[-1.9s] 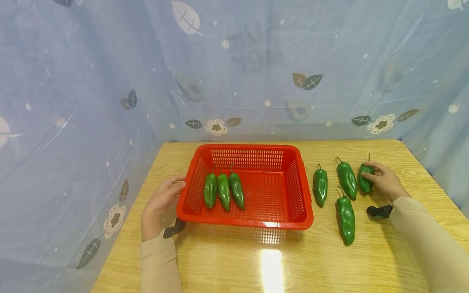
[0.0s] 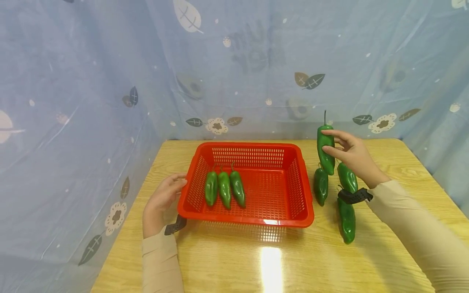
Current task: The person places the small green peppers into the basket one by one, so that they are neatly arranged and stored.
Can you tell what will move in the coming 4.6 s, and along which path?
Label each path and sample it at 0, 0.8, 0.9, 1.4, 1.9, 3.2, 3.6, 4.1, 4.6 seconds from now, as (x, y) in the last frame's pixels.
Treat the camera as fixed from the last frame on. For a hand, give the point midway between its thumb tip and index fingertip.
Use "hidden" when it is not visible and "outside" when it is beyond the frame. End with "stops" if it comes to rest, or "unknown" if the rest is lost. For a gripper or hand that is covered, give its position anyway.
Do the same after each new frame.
small green pepper: (326, 149) (274, 152) (269, 154) (253, 166) (248, 179) (249, 189) stops
right hand: (325, 140) (272, 142) (266, 144) (248, 157) (241, 169) (243, 180) (242, 179) (243, 176) (244, 170)

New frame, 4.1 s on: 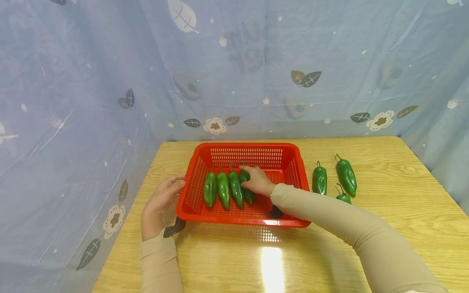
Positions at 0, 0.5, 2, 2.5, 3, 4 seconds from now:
small green pepper: (347, 177) (347, 177) (347, 177) (345, 178) (346, 177) (348, 165)
right hand: (241, 176) (243, 171) (343, 153) (339, 169) (339, 171) (345, 157)

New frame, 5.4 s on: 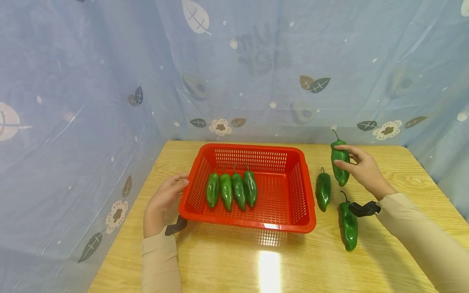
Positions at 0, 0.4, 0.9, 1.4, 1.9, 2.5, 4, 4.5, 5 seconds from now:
small green pepper: (340, 162) (334, 159) (318, 157) (296, 160) (285, 162) (269, 174) (262, 188) (262, 190) (261, 192)
right hand: (338, 153) (330, 150) (315, 149) (293, 149) (281, 152) (265, 164) (257, 179) (257, 182) (256, 185)

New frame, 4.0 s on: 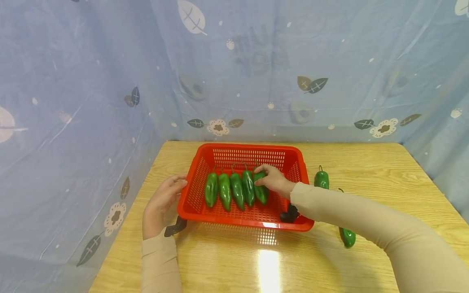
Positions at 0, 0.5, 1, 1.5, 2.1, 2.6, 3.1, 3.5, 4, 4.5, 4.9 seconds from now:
small green pepper: (347, 235) (347, 235) (347, 235) (347, 235) (347, 235) (347, 235) (347, 235) (347, 235) (347, 235) (346, 219) (345, 218)
right hand: (256, 179) (255, 182) (255, 184) (255, 185) (252, 181) (261, 159) (287, 140) (321, 147) (342, 176) (344, 208) (339, 211)

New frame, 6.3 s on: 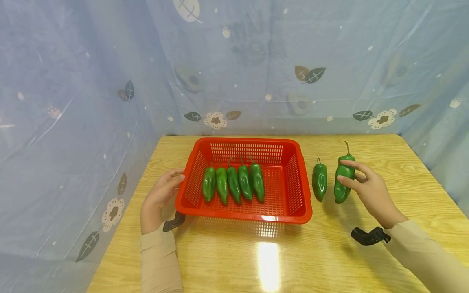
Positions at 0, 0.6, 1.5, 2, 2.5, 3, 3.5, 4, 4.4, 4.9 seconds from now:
small green pepper: (344, 177) (314, 165) (272, 172) (271, 178) (270, 183) (272, 187) (271, 188) (271, 187) (272, 190) (274, 190)
right hand: (343, 168) (312, 153) (268, 160) (266, 167) (265, 173) (266, 177) (265, 178) (266, 173) (268, 171) (271, 171)

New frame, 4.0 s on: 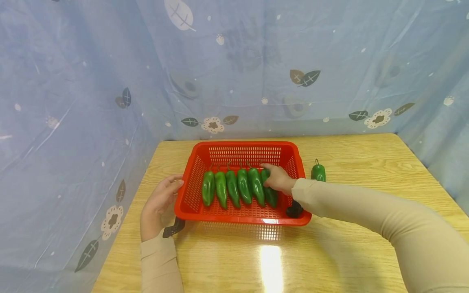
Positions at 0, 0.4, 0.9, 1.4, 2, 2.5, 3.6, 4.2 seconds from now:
small green pepper: (318, 173) (318, 173) (318, 173) (318, 173) (318, 173) (318, 173) (320, 184) (321, 163)
right hand: (264, 176) (266, 173) (269, 173) (271, 172) (273, 157) (298, 136) (313, 175) (318, 156)

